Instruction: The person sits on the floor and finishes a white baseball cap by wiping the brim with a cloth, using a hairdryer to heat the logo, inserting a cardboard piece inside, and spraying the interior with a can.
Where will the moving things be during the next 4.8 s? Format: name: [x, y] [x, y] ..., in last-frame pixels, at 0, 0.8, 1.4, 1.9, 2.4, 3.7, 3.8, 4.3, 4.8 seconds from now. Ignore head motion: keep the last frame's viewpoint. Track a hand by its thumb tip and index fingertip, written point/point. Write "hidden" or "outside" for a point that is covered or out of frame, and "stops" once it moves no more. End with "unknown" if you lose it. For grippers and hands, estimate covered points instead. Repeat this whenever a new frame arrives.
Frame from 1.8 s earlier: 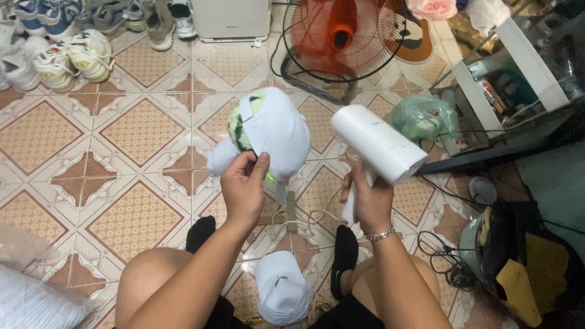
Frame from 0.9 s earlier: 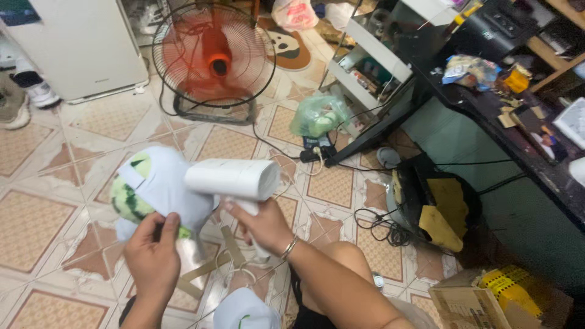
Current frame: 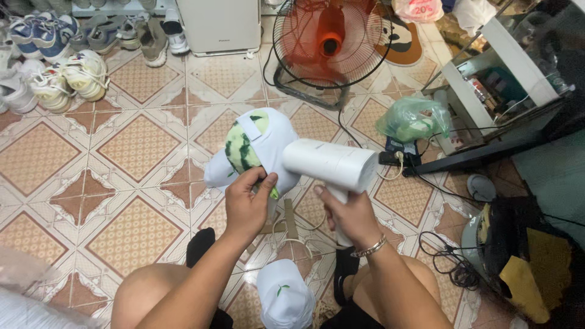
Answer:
white handheld garment steamer: [332, 168] [334, 163] [339, 160] [328, 170] [332, 166] [321, 182] [332, 167] [329, 170] [326, 170]
left hand: [276, 175]/[268, 177] [276, 181]/[271, 178] [272, 178]/[266, 176] [266, 173]/[257, 177] [267, 176]/[258, 182] stops

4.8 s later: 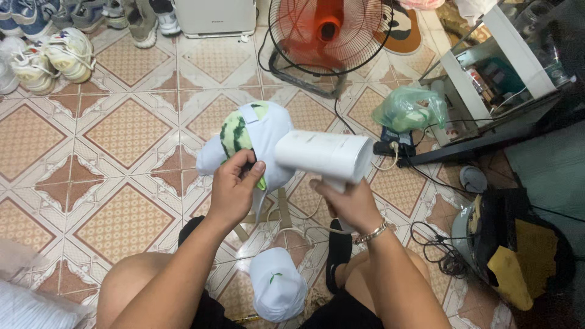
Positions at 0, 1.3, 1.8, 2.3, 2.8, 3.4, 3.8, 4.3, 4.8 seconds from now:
white baseball cap stuffed with green plush: [259, 143] [262, 140] [281, 151] [288, 167] [291, 187] [315, 202] [315, 231] [332, 238] [254, 129]
white handheld garment steamer: [325, 158] [330, 157] [372, 138] [371, 136] [368, 137] [388, 127] [342, 140] [337, 134] [370, 140]
left hand: [264, 163]/[256, 169] [271, 172]/[264, 170] [252, 156]/[255, 159] [232, 142]/[254, 137] [243, 151]/[256, 153] [267, 165]/[262, 159] [282, 198]/[281, 197] [287, 220]/[306, 212] [262, 173]/[237, 137]
right hand: [315, 181]/[323, 179] [317, 179]/[324, 177] [345, 156]/[349, 162] [347, 154]/[338, 150] [342, 167]/[344, 159] [360, 170]/[364, 153] [333, 181]/[334, 169] [331, 171]/[332, 167] [354, 160]/[356, 162]

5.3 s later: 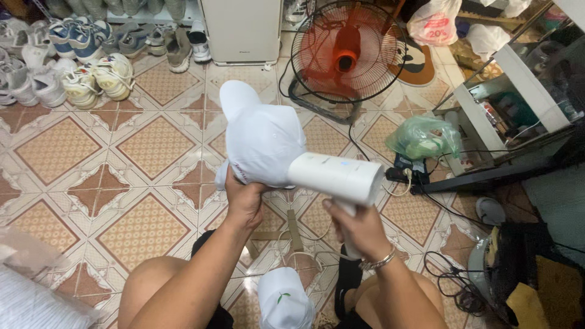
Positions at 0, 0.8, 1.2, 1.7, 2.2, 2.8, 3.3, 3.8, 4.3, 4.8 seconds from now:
white baseball cap stuffed with green plush: [263, 140] [265, 142] [268, 145] [268, 148] [269, 148] [271, 150] [270, 156] [274, 158] [276, 161] [276, 166]
white handheld garment steamer: [336, 181] [341, 175] [343, 173] [332, 183] [332, 187] [334, 185] [333, 186] [343, 183] [329, 193] [342, 185]
left hand: [272, 184]/[255, 153] [266, 184]/[252, 153] [265, 185]/[253, 156] [264, 186]/[252, 156] [264, 187]/[253, 157] [262, 182]/[255, 156] [256, 176]/[246, 150] [255, 178]/[252, 143] [255, 180]/[257, 148] [257, 182]/[261, 152]
right hand: [328, 204]/[332, 202] [326, 203]/[332, 203] [326, 202]/[333, 207] [321, 206]/[327, 207] [322, 211]/[328, 209] [320, 210]/[325, 206] [320, 209]/[324, 203] [325, 211]/[332, 204] [321, 214]/[327, 194] [325, 205]/[336, 194]

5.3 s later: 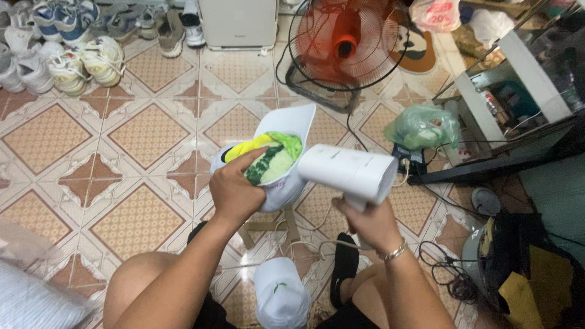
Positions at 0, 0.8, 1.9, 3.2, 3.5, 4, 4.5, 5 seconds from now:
white handheld garment steamer: [348, 175] [331, 193] [327, 195] [339, 183] [336, 188] [332, 195] [337, 193] [351, 169]
left hand: [259, 178]/[267, 148] [259, 180]/[268, 153] [247, 175]/[251, 144] [243, 180]/[254, 153] [245, 181]/[256, 154] [245, 181]/[256, 155] [253, 176]/[261, 151] [256, 175]/[266, 154]
right hand: [333, 201]/[341, 194] [328, 213]/[332, 190] [323, 217]/[326, 196] [336, 216]/[334, 197] [331, 217]/[330, 197] [332, 221]/[330, 199] [334, 212]/[339, 193] [340, 203]/[346, 196]

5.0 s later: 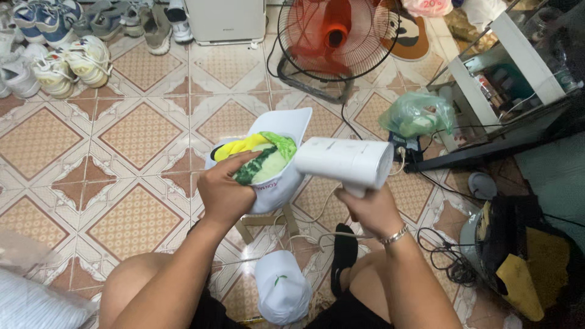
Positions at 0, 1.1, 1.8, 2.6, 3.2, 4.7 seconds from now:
white baseball cap stuffed with green plush: [268, 163] [321, 171] [335, 241] [273, 149] [264, 140] [264, 137]
white handheld garment steamer: [345, 164] [398, 148] [372, 153] [425, 151] [327, 171] [332, 172]
left hand: [248, 174]/[257, 153] [305, 242]/[291, 182] [275, 209]/[290, 201] [262, 185]/[268, 161] [290, 192]/[284, 172] [293, 194]/[288, 175]
right hand: [335, 199]/[341, 192] [377, 174]/[352, 160] [360, 196]/[365, 189] [393, 160]/[390, 172] [317, 192]/[319, 188] [320, 191]/[322, 189]

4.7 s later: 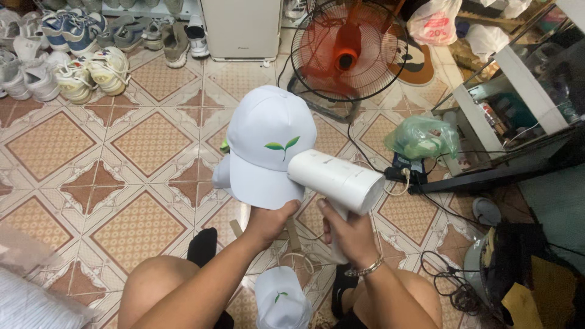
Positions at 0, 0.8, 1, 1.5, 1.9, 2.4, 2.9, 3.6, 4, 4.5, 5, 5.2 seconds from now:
white baseball cap stuffed with green plush: [271, 146] [274, 150] [270, 148] [269, 148] [268, 147] [266, 147] [272, 150] [298, 161] [325, 180] [276, 160] [285, 153] [286, 153]
white handheld garment steamer: [336, 183] [340, 181] [331, 186] [335, 181] [342, 178] [327, 187] [344, 179] [407, 159] [419, 161] [375, 167] [332, 181] [332, 186]
left hand: [297, 203]/[293, 185] [297, 206]/[291, 188] [296, 206]/[291, 189] [295, 205]/[289, 188] [295, 205]/[290, 189] [295, 204]/[289, 186] [292, 208]/[288, 185] [293, 214]/[296, 181] [258, 205]/[299, 188] [286, 193]/[279, 170] [287, 199]/[286, 183] [284, 199]/[285, 184]
right hand: [324, 201]/[327, 199] [323, 202]/[325, 199] [322, 206]/[326, 203] [317, 205]/[319, 204] [320, 201]/[324, 204] [316, 207]/[319, 204] [325, 202]/[326, 202] [376, 167]/[369, 169] [388, 172]/[378, 168] [352, 185]/[353, 185] [319, 198]/[323, 183] [323, 204]/[327, 190]

